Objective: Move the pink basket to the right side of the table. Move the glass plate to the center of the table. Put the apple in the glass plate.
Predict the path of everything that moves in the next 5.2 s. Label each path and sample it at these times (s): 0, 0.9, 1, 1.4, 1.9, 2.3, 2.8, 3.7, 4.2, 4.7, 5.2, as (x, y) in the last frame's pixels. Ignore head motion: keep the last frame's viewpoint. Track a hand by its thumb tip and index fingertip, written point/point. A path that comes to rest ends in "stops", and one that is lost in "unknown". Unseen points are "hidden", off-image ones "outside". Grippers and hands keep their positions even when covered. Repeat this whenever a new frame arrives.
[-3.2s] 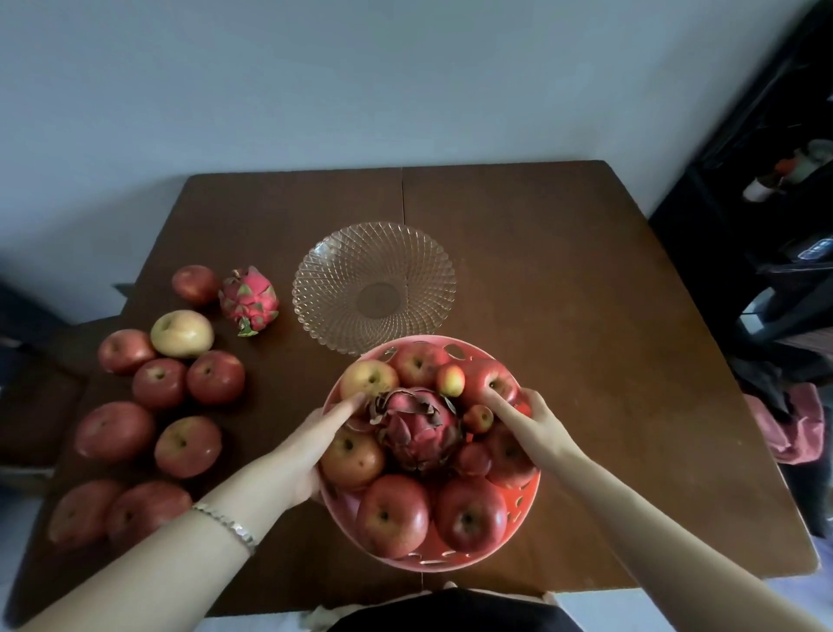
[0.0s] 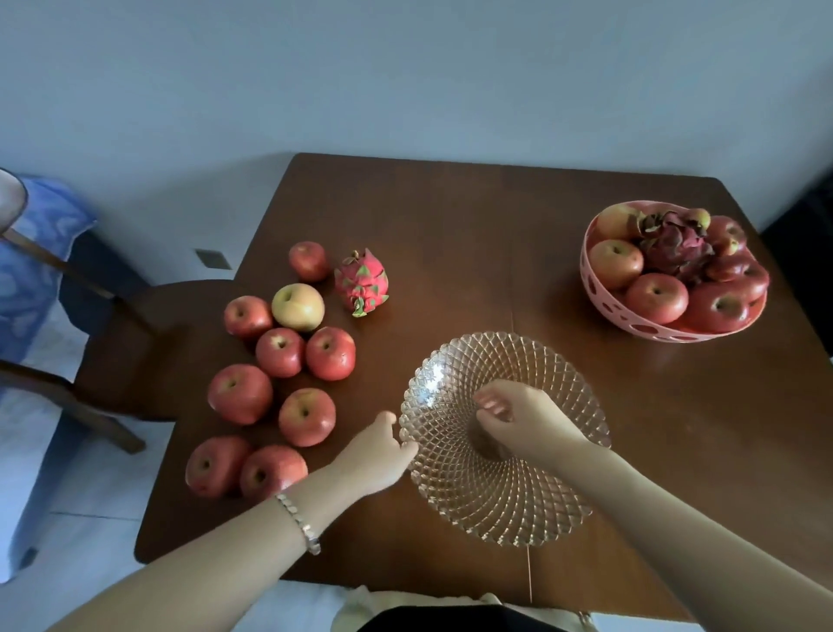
red apple: (331, 353) (419, 353) (469, 379) (489, 420) (496, 420) (501, 420) (505, 423) (502, 428) (502, 428) (502, 428) (510, 424)
red-yellow apple: (307, 417) (323, 401) (337, 384) (420, 388) (531, 380) (513, 364) (504, 368) stops
red apple: (280, 352) (280, 352) (280, 352) (280, 352) (280, 352) (280, 352) (280, 352) (280, 352) (286, 349) (496, 357) (558, 405)
left hand: (409, 439)/(393, 416) (345, 413)/(323, 364) (363, 399)/(338, 345) (448, 408)/(421, 342) (547, 416)/(529, 324) (508, 410)/(484, 399) (512, 415)/(493, 396) (487, 391)/(455, 372) (307, 366)/(289, 327) (521, 390)/(502, 326) (525, 444)/(502, 368)
right hand: (479, 412)/(469, 396) (394, 380)/(420, 323) (441, 407)/(465, 349) (466, 447)/(487, 378) (503, 384)/(512, 353) (498, 361)/(516, 340) (503, 371)/(521, 346) (506, 380)/(523, 343) (504, 375)/(518, 339) (486, 351)/(497, 327) (549, 402)/(558, 371)

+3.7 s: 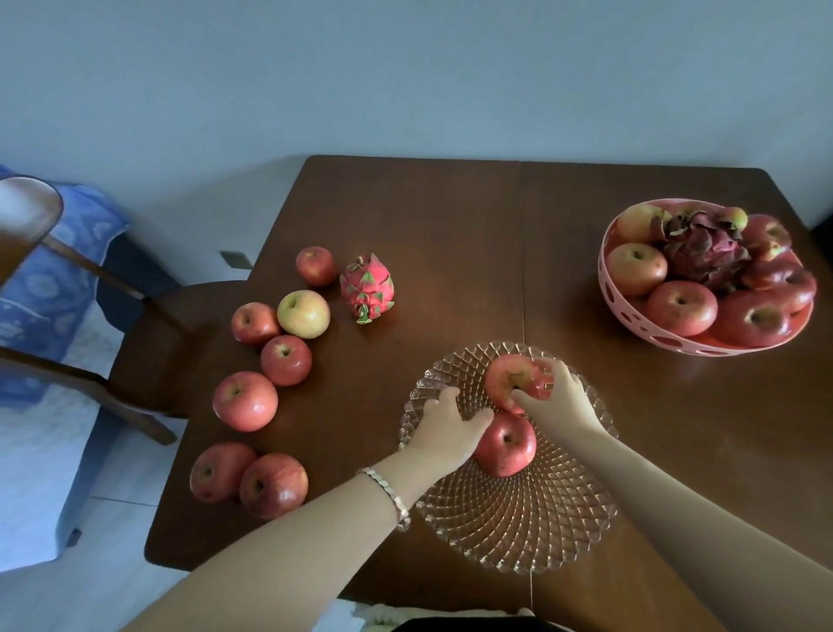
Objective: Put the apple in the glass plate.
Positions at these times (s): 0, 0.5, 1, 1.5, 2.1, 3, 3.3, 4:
red apple: (286, 360) (289, 357) (494, 376) (566, 424) stops
dark red apple: (273, 485) (273, 485) (273, 485) (273, 485) (273, 485) (369, 464) (549, 468) (570, 487)
left hand: (489, 408)/(458, 385) (310, 375)/(293, 335) (520, 412)/(501, 342) (530, 465)/(507, 383) (528, 461)/(502, 379) (386, 416)/(382, 420) (516, 406)/(526, 437) (514, 463)/(508, 412)
right hand: (511, 394)/(532, 355) (509, 390)/(526, 351) (484, 369)/(498, 342) (556, 421)/(569, 387) (547, 443)/(565, 378) (488, 461)/(482, 408) (500, 495)/(519, 407) (526, 488)/(565, 448)

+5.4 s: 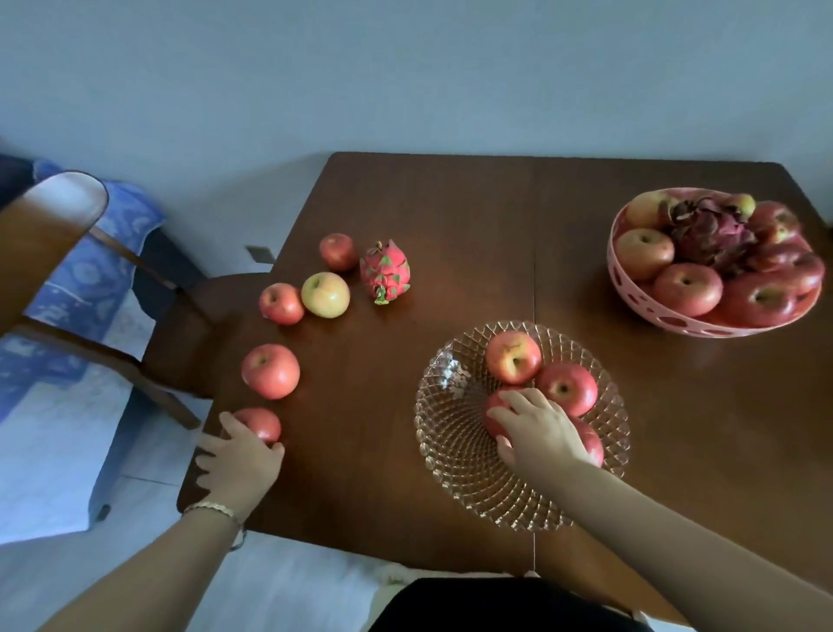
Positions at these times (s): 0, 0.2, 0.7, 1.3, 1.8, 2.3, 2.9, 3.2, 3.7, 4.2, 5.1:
red apple: (255, 427) (261, 428) (510, 462) (519, 472) (517, 477) (536, 491) stops
red apple: (271, 371) (271, 371) (271, 371) (271, 371) (271, 371) (271, 371) (256, 334) (224, 303) (247, 292) (382, 346) (464, 388)
red apple: (281, 304) (281, 304) (281, 304) (281, 304) (281, 304) (281, 304) (281, 304) (278, 303) (307, 322) (468, 410) (468, 463)
left hand: (283, 447)/(222, 414) (289, 446)/(235, 424) (539, 488)/(502, 424) (542, 496)/(512, 442) (538, 502)/(507, 447) (395, 404)/(379, 370) (280, 348)/(254, 313) (250, 311)/(216, 276) (271, 301)/(245, 265) (404, 366)/(391, 315) (491, 411)/(464, 353)
right hand: (500, 441)/(490, 417) (501, 442)/(492, 417) (532, 405)/(497, 410) (552, 462)/(534, 424) (552, 447)/(532, 416) (479, 403)/(464, 386) (309, 318)/(293, 284) (278, 322)/(260, 280) (286, 352)/(282, 294) (432, 434)/(446, 366) (455, 479)/(470, 418)

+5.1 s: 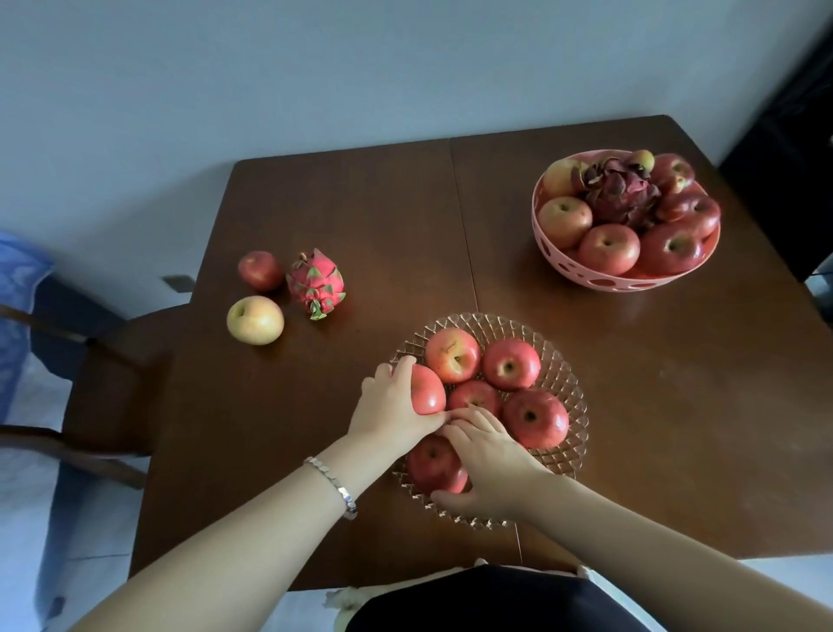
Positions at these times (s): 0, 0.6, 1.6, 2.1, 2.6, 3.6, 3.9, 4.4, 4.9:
red apple: (419, 392) (421, 395) (423, 409) stops
yellow apple: (255, 321) (255, 321) (255, 321) (260, 314) (409, 333) (464, 375) stops
red apple: (260, 271) (260, 271) (260, 271) (260, 271) (260, 271) (260, 271) (260, 271) (263, 271) (371, 288)
left hand: (449, 410)/(412, 355) (441, 402)/(419, 355) (401, 372)/(399, 350) (283, 324)/(249, 292) (428, 349)/(402, 283) (398, 376)/(401, 349) (280, 276)/(263, 241) (280, 282)/(259, 253) (399, 304)/(371, 247)
right hand: (425, 489)/(430, 421) (443, 506)/(436, 457) (421, 432)/(411, 417) (369, 341)/(360, 338) (389, 386)/(383, 284) (418, 360)/(437, 315) (366, 267)/(365, 260) (344, 262)/(339, 259) (375, 334)/(355, 257)

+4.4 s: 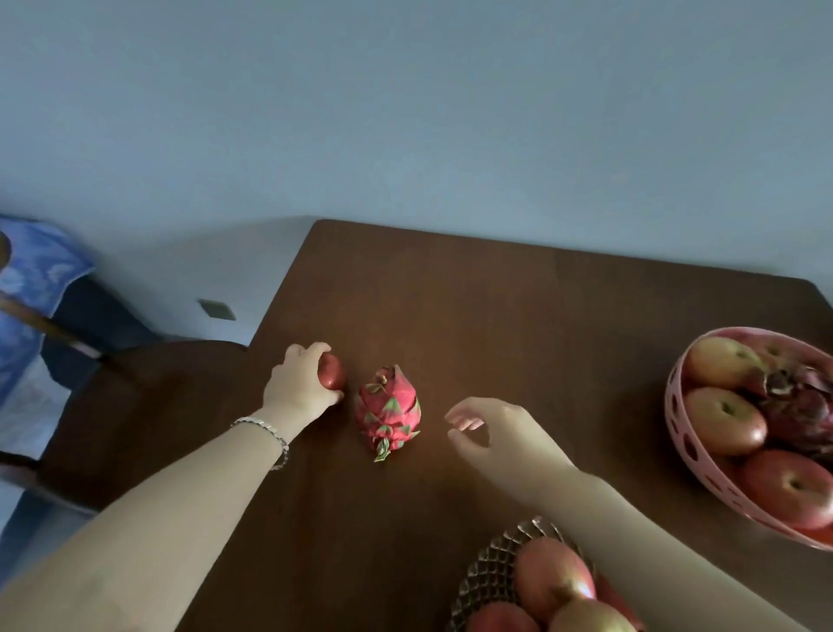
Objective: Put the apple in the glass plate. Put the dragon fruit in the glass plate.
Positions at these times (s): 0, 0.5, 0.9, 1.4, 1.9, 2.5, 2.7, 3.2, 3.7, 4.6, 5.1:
yellow apple: (590, 618) (590, 618) (590, 618) outside outside outside stops
red apple: (325, 371) (520, 550) outside outside outside outside stops
pink and green dragon fruit: (388, 410) (388, 410) (388, 410) (388, 410) (388, 410) (388, 410) (388, 410) (398, 409) (695, 538) outside outside
left hand: (344, 393)/(327, 349) (579, 625)/(537, 496) outside outside/(630, 630) outside outside/(556, 573) (456, 517)/(421, 455) (435, 412)/(385, 389) outside/(681, 461) outside/(645, 624) outside/(442, 570)
right hand: (448, 427)/(439, 416) outside/(509, 503) outside outside outside outside (609, 621)/(610, 610) (551, 493)/(547, 496) (743, 601)/(743, 516) outside outside/(734, 631)

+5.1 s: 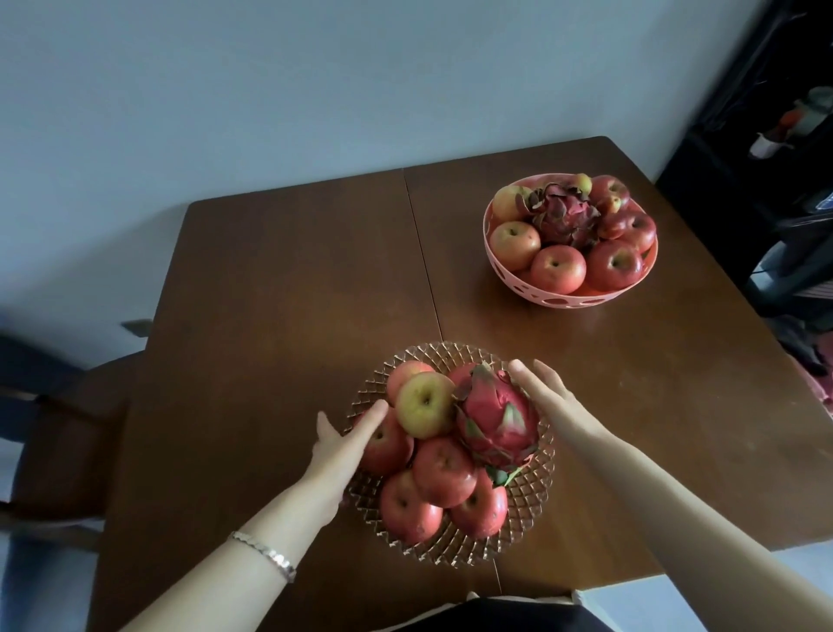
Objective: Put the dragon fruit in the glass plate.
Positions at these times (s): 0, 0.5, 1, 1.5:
glass plate: (449, 453) (444, 433) (405, 297) (398, 288)
left hand: (394, 398)/(327, 404) (374, 371)/(391, 397) (332, 241)/(337, 274) (328, 236)/(333, 261)
right hand: (513, 360)/(517, 362) (492, 345)/(482, 361) (433, 200)/(431, 238) (435, 186)/(442, 231)

